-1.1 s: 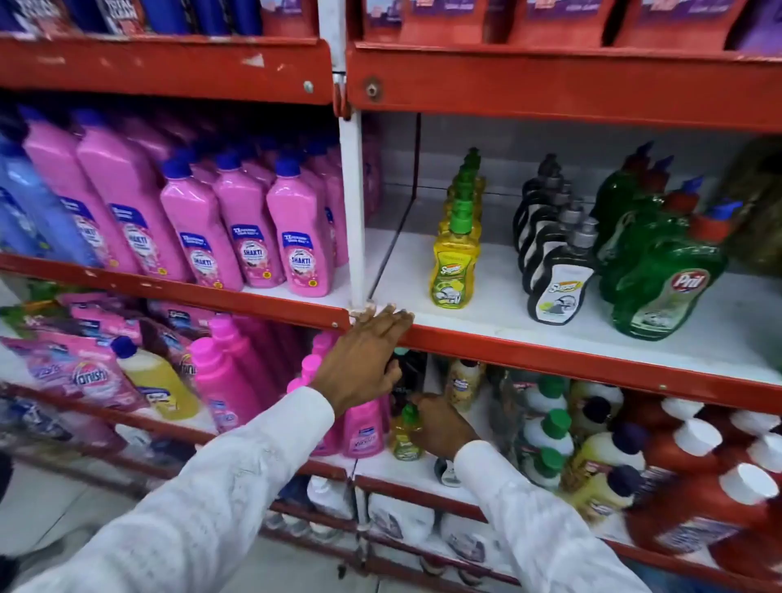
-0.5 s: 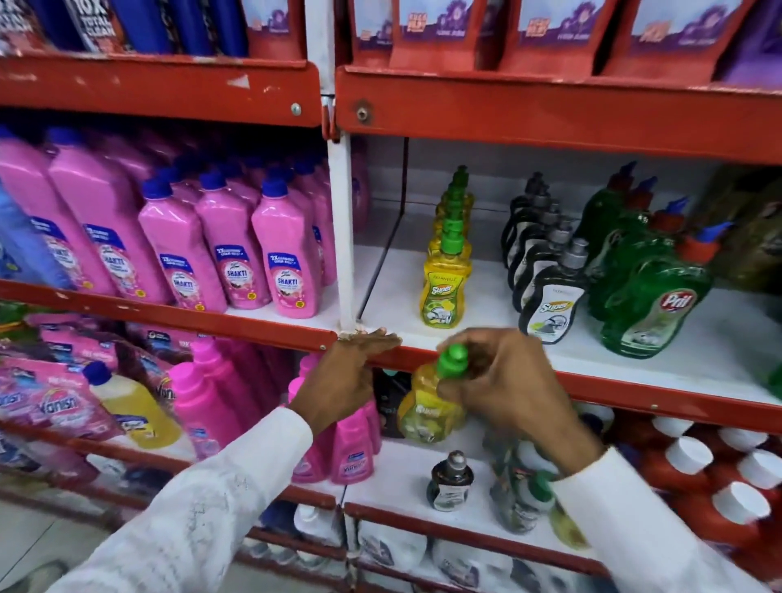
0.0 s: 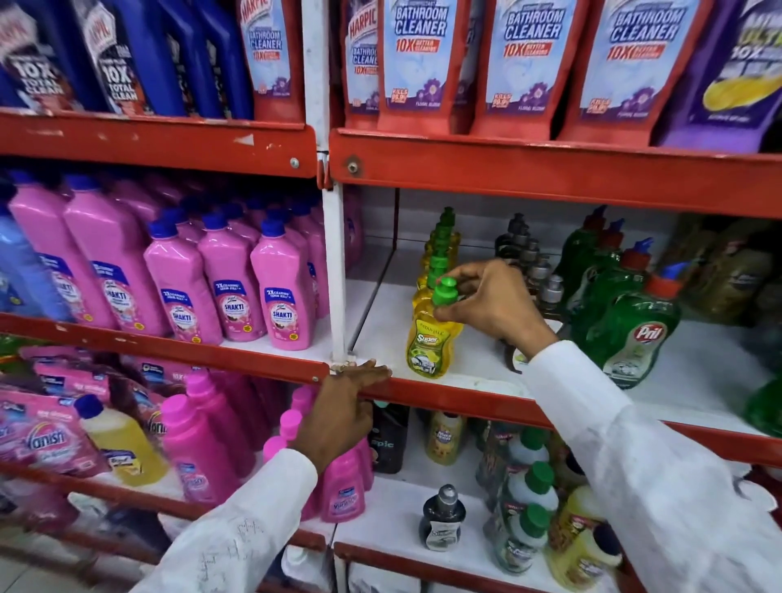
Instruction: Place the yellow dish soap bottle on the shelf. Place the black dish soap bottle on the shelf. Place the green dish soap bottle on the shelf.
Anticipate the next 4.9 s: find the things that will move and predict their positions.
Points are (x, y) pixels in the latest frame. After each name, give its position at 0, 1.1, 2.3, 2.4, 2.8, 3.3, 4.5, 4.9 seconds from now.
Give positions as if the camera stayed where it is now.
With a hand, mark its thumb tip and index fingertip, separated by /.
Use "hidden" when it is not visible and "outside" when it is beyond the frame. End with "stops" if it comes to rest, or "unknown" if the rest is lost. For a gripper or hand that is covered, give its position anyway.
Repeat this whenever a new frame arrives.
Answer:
black dish soap bottle with grey cap: (442, 520) (445, 519) (543, 359) stops
green Pril dish soap bottle: (767, 405) (767, 405) (767, 405) (767, 405) (767, 405) outside (652, 360) (653, 362)
left hand: (358, 406)/(390, 370) (395, 421)/(409, 379) (488, 433)/(492, 382) (520, 442)/(530, 394) (581, 468)/(605, 412) (598, 454)/(605, 404) (616, 399)/(614, 369) (631, 398)/(617, 370)
right hand: (429, 317)/(441, 286) (448, 517)/(442, 496) (549, 337)/(561, 304) (550, 339)/(562, 305) (684, 380)/(731, 360) (773, 386)/outside (670, 402)/(672, 373) (674, 405)/(666, 379)

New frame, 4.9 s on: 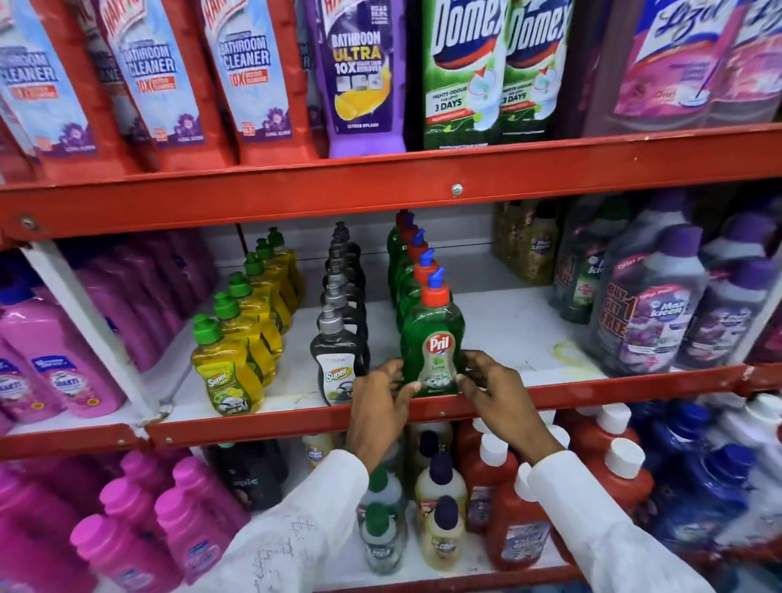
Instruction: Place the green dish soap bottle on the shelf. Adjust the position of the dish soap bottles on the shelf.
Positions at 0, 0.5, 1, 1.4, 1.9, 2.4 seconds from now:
left hand: (420, 382)/(410, 358) (421, 382)/(408, 356) (344, 389)/(353, 374) (330, 394)/(330, 373) (330, 392)/(324, 368) (194, 406)/(184, 379)
right hand: (458, 378)/(455, 355) (460, 379)/(456, 355) (442, 383)/(442, 368) (368, 389)/(365, 366) (368, 386)/(368, 365) (251, 397)/(245, 374)

